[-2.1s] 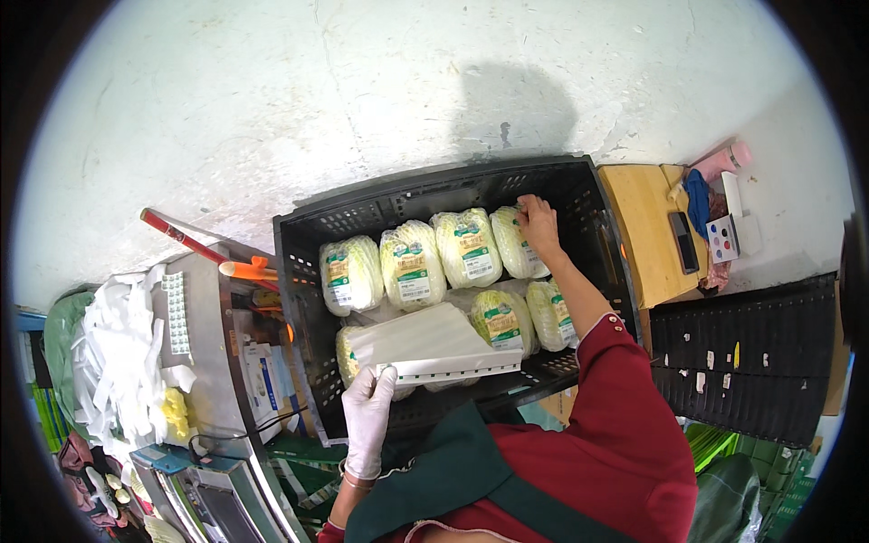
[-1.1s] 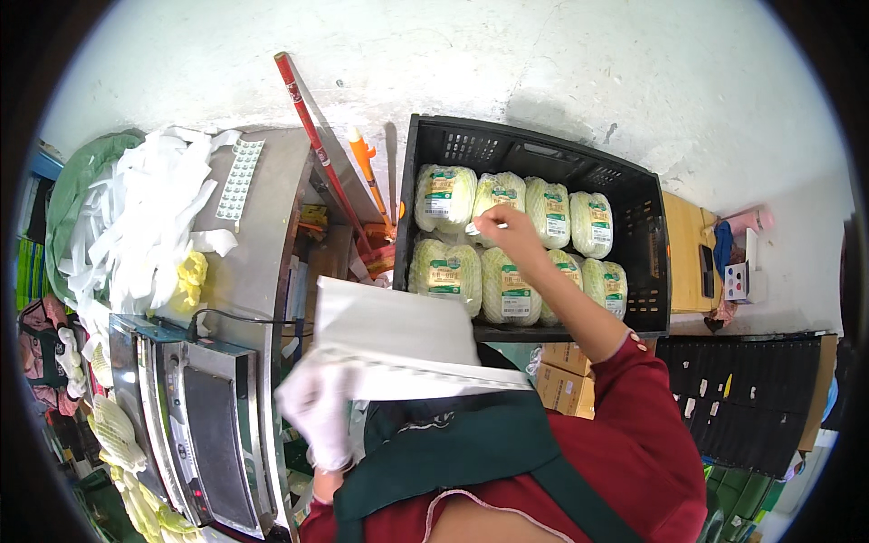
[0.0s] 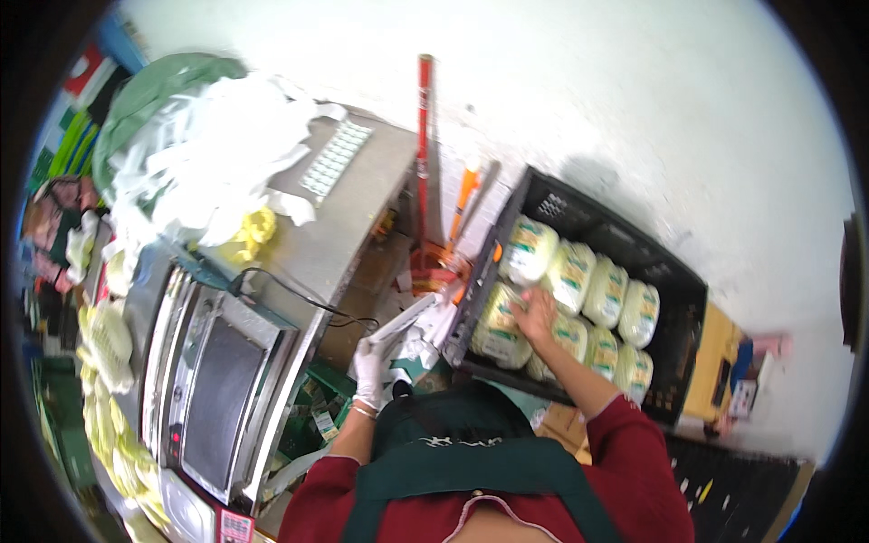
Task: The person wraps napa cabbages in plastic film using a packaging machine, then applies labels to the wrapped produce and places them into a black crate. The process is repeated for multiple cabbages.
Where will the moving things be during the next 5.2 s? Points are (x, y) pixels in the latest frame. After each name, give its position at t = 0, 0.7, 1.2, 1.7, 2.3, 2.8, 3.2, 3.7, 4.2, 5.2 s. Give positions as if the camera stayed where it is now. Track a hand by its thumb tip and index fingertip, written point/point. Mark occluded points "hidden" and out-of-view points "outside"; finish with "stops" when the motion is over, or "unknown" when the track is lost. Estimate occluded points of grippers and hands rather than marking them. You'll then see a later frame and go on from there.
sheet of small green stickers: (335, 157) (336, 158) (345, 141) (513, 259) (526, 318) (514, 323) (508, 319) (508, 318) (523, 329) (527, 346)
left hand: (371, 342)/(372, 338) (323, 156)/(312, 156) (338, 142)/(343, 141) (434, 256)/(440, 243) (455, 275)/(456, 275) (441, 303)/(453, 290) (439, 293)/(441, 284) (435, 288)/(432, 289) (460, 309)/(464, 293) (491, 332)/(489, 328)
right hand: (502, 302)/(516, 292) (517, 315)/(520, 301) (530, 287)/(536, 276) (546, 290)/(544, 288) (594, 300)/(591, 302) (591, 298)/(592, 288) (591, 296)/(587, 285) (577, 306)/(578, 292) (591, 303)/(590, 290) (536, 340)/(543, 323)

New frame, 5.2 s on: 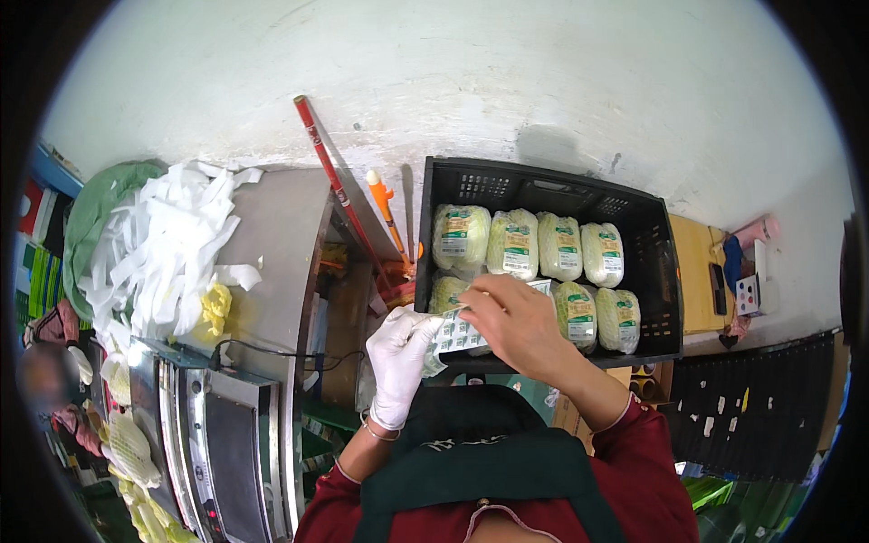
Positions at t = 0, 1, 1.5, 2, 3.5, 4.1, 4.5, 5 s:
sheet of small green stickers: (468, 327) (499, 378) (508, 381) (510, 368) (479, 377) (464, 380) (450, 372) (287, 251)
left hand: (435, 325)/(432, 322) (453, 357)/(449, 364) (462, 361)/(458, 367) (456, 354)/(451, 361) (461, 360)/(462, 352) (417, 362)/(423, 363) (391, 357)/(397, 362) (244, 290)/(255, 282)
right hand: (474, 319)/(471, 301) (572, 292)/(577, 294) (569, 292)/(584, 286) (614, 301)/(621, 294) (476, 354)/(482, 345) (529, 294)/(535, 294) (524, 298)/(534, 295) (539, 298)/(543, 294)

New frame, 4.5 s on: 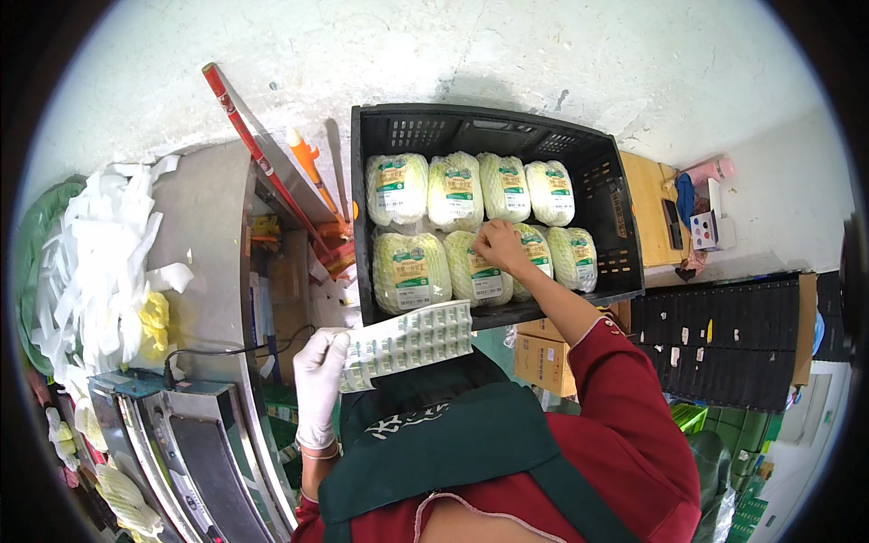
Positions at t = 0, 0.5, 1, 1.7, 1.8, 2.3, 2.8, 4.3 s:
sheet of small green stickers: (407, 342) (211, 240) (191, 198) stops
left hand: (341, 337)/(348, 341) (175, 294)/(185, 282) (209, 264)/(206, 255) (445, 499)/(440, 498) (466, 499)/(464, 498) (404, 483)/(408, 479) outside (133, 516)/(130, 503)
right hand: (472, 245)/(482, 241) (488, 243)/(492, 239) (474, 296)/(479, 290) (497, 230)/(493, 220) (474, 254)/(466, 245) (280, 422)/(267, 417) (152, 448)/(156, 445) (104, 482)/(109, 475)

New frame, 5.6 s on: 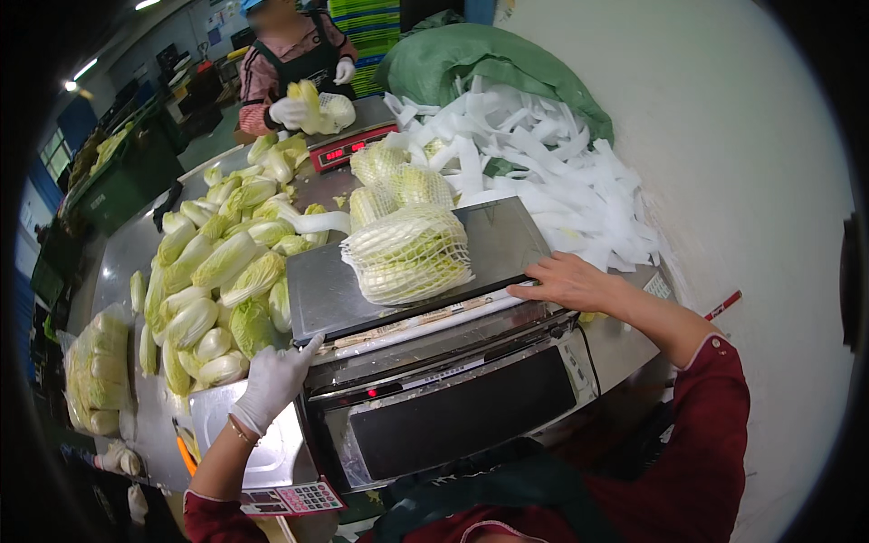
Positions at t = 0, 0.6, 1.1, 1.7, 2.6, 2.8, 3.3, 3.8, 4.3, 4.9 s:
napa cabbage bundle in foam net: (409, 254) (409, 254) (409, 254) (407, 247) (463, 435) (463, 444) (478, 473) (483, 462) (481, 480) (487, 523)
piece of clear plastic film: hidden (434, 316) (382, 228) (405, 257) (461, 435) (465, 443) (481, 470) (486, 458) (481, 477) (488, 520)
left hand: (302, 360)/(318, 337) (334, 352)/(347, 338) (282, 209)/(289, 197) (373, 282)/(355, 222) (354, 453)/(399, 462) (390, 476)/(395, 473) (360, 497)/(380, 505) (393, 486)/(409, 493) (427, 465)/(434, 468) (461, 494)/(477, 475)
right hand: (543, 287)/(513, 288) (522, 295)/(509, 286) (500, 185)/(473, 163) (441, 272)/(438, 199) (556, 403)/(545, 413) (548, 387)/(543, 394) (593, 380)/(588, 392) (572, 370)/(571, 376) (476, 426)/(473, 415) (433, 498)/(430, 493)

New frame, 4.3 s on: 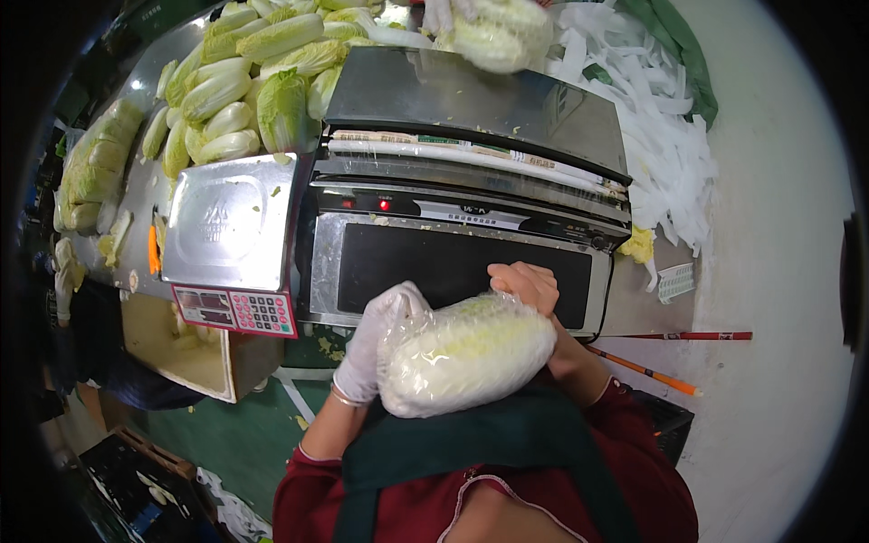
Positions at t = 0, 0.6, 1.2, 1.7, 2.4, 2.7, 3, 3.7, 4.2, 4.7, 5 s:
napa cabbage bundle in foam net: (466, 354) (453, 410) (459, 406) (607, 496) (608, 454) (615, 452) (608, 457) hidden hidden hidden hidden
napa cabbage bundle in foam net: (500, 33) (500, 33) (500, 33) (500, 33) (500, 33) (500, 33) (500, 33) (483, 61) (496, 88) (507, 96) (500, 98)
piece of clear plastic film: (466, 352) (454, 408) (455, 403) (606, 495) (608, 454) (615, 452) (608, 457) hidden hidden hidden hidden
left hand: (414, 310)/(419, 318) (437, 362)/(460, 349) (424, 400)/(464, 369) (595, 501)/(614, 473) (583, 471)/(605, 458) (584, 470)/(605, 460) (567, 457)/(585, 442) (444, 75)/(441, 73) (512, 50)/(506, 59) (458, 29)/(454, 43) (340, 122)/(354, 126)
right hand: (486, 289)/(492, 271) (413, 346)/(411, 340) (501, 417)/(486, 388) (625, 510)/(622, 490) (623, 449)/(631, 457) (623, 437)/(636, 436) (630, 446)/(641, 445) (590, 92)/(581, 98) (472, 118)/(496, 107) (605, 87)/(604, 80) (606, 188)/(597, 172)

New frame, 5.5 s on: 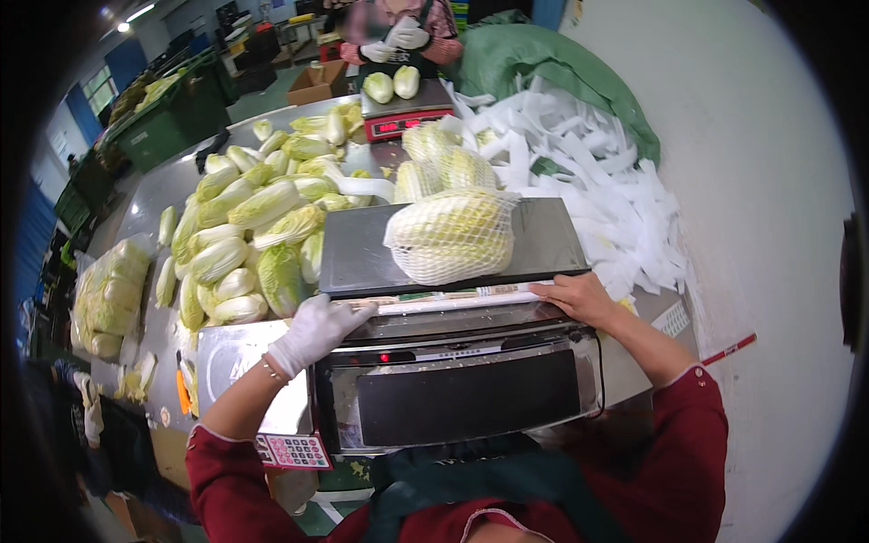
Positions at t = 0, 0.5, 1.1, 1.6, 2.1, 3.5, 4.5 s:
napa cabbage bundle in foam net: (451, 236) (451, 236) (455, 240) (497, 391) (471, 420) (479, 488) (513, 487)
piece of clear plastic film: (452, 299) (427, 222) (456, 247) (495, 387) (469, 418) (484, 482) (509, 485)
left hand: (348, 318)/(370, 303) (313, 167)/(323, 160) (416, 269)/(405, 208) (440, 428)/(434, 367) (391, 427)/(422, 442) (450, 462)/(482, 439) (484, 497)/(490, 462)
right hand: (547, 298)/(535, 286) (579, 170)/(560, 149) (497, 271)/(499, 192) (547, 390)/(527, 337) (547, 390)/(540, 403) (499, 410)/(502, 401) (560, 494)/(540, 475)

